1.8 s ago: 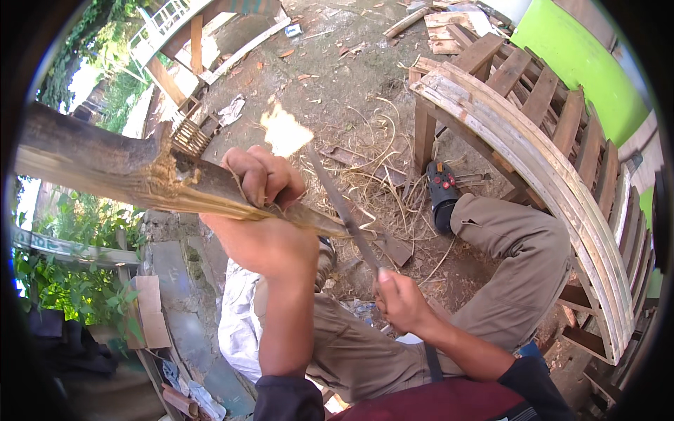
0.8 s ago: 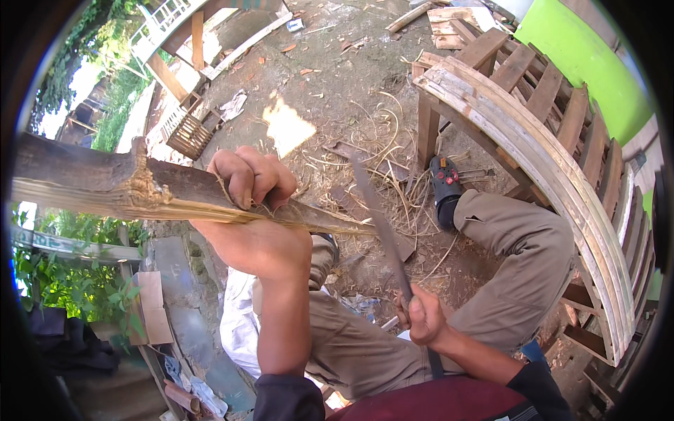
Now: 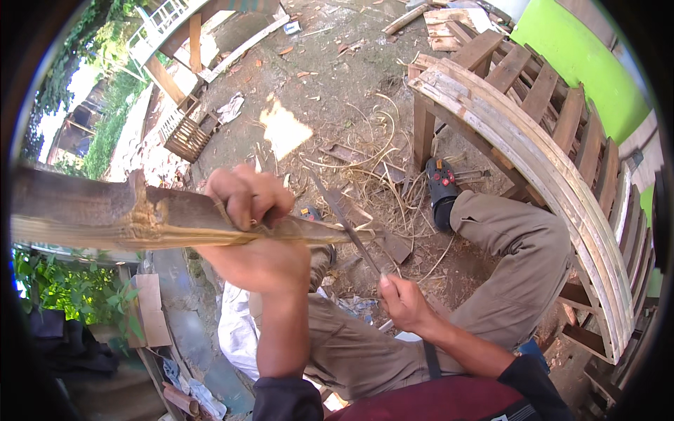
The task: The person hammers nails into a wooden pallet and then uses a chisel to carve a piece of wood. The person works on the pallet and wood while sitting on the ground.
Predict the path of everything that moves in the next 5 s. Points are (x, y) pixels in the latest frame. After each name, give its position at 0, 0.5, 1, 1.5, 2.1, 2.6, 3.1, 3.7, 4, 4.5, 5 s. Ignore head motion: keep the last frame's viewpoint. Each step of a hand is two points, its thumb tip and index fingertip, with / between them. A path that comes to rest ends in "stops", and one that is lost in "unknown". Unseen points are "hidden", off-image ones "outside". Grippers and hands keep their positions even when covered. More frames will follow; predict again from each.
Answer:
long split bamboo strip: (205, 222) (197, 230) (196, 225) (196, 230) (198, 231) (206, 233) (205, 238) (203, 238) (223, 251) (228, 269) (226, 276)
long-bladed knife: (353, 234) (351, 215) (364, 226) (352, 235) (352, 244) (357, 242) (338, 222) (352, 238) (304, 233) (296, 243) (296, 238)
left hand: (165, 213)/(231, 224) (154, 215)/(215, 224) (155, 214)/(214, 224) (153, 217)/(219, 223) (156, 216)/(218, 226) (160, 222)/(224, 231) (153, 221)/(211, 228) (177, 215)/(226, 229) (210, 227)/(251, 246) (210, 247)/(248, 264) (216, 259)/(247, 266)
right hand: (383, 280)/(383, 296) (378, 258)/(378, 280) (386, 284)/(385, 298) (389, 289)/(389, 299) (387, 290)/(391, 298) (386, 282)/(390, 296) (379, 274)/(383, 287) (377, 269)/(386, 284) (353, 277)/(361, 287) (344, 292)/(352, 291) (337, 289)/(354, 294)

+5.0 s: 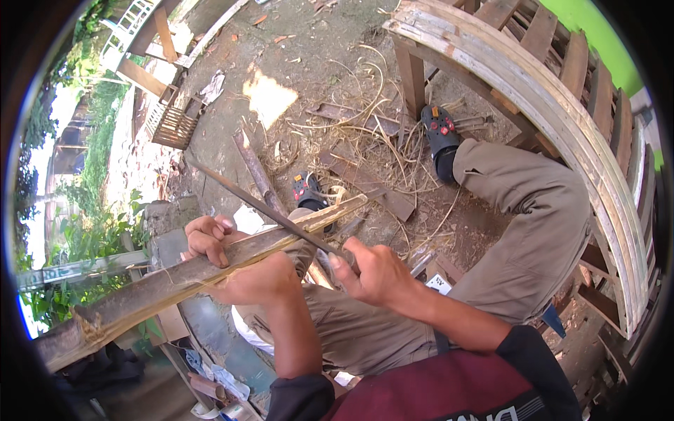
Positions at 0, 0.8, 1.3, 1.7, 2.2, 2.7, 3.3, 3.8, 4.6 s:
long split bamboo strip: (196, 274) (205, 263) (200, 276) (208, 278) (206, 275) (207, 267) (207, 246) (224, 217) (231, 232)
long-bladed knife: (274, 215) (293, 214) (308, 208) (275, 237) (320, 204) (328, 222) (280, 208) (345, 197) (345, 206)
left hand: (183, 258)/(216, 259) (187, 257)/(213, 258) (190, 261)/(220, 264) (185, 264)/(217, 268) (187, 258)/(216, 265) (180, 249)/(220, 258) (179, 231)/(218, 239) (207, 200)/(247, 210) (216, 211)/(247, 226)
right hand: (323, 267)/(347, 269) (329, 254)/(352, 252) (337, 234)/(357, 243) (332, 250)/(352, 251) (350, 232)/(367, 236) (346, 237)/(365, 246) (345, 237)/(365, 245) (363, 215)/(376, 232) (354, 229)/(369, 233)

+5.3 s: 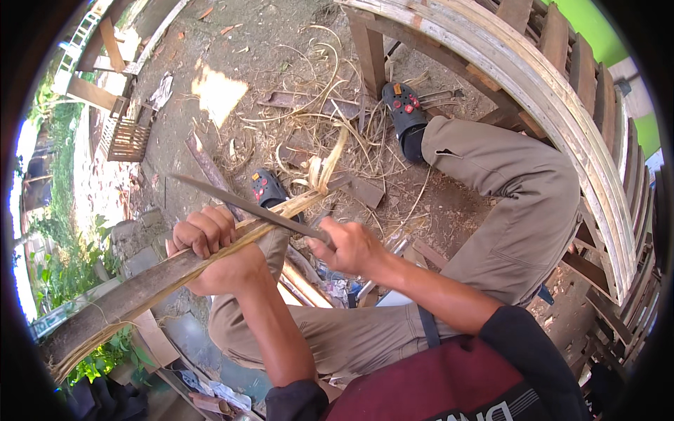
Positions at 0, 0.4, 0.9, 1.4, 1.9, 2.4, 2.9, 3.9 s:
long split bamboo strip: (187, 264) (189, 264) (187, 260) (173, 215) (169, 155) (179, 248) (194, 291) (184, 260)
long-bladed knife: (258, 212) (260, 213) (339, 184) (318, 194) (353, 192) (253, 194) (321, 188) (348, 196)
left hand: (167, 242)/(203, 254) (169, 242)/(203, 254) (166, 240)/(205, 250) (144, 205)/(174, 210) (137, 150)/(163, 157) (160, 224)/(193, 244) (171, 265)/(210, 281) (166, 235)/(205, 250)
right hand: (318, 233)/(337, 235) (321, 233)/(338, 232) (357, 218)/(364, 217) (359, 226)/(362, 224) (365, 236)/(368, 236) (312, 235)/(321, 230) (348, 230)/(351, 225) (356, 243)/(364, 241)

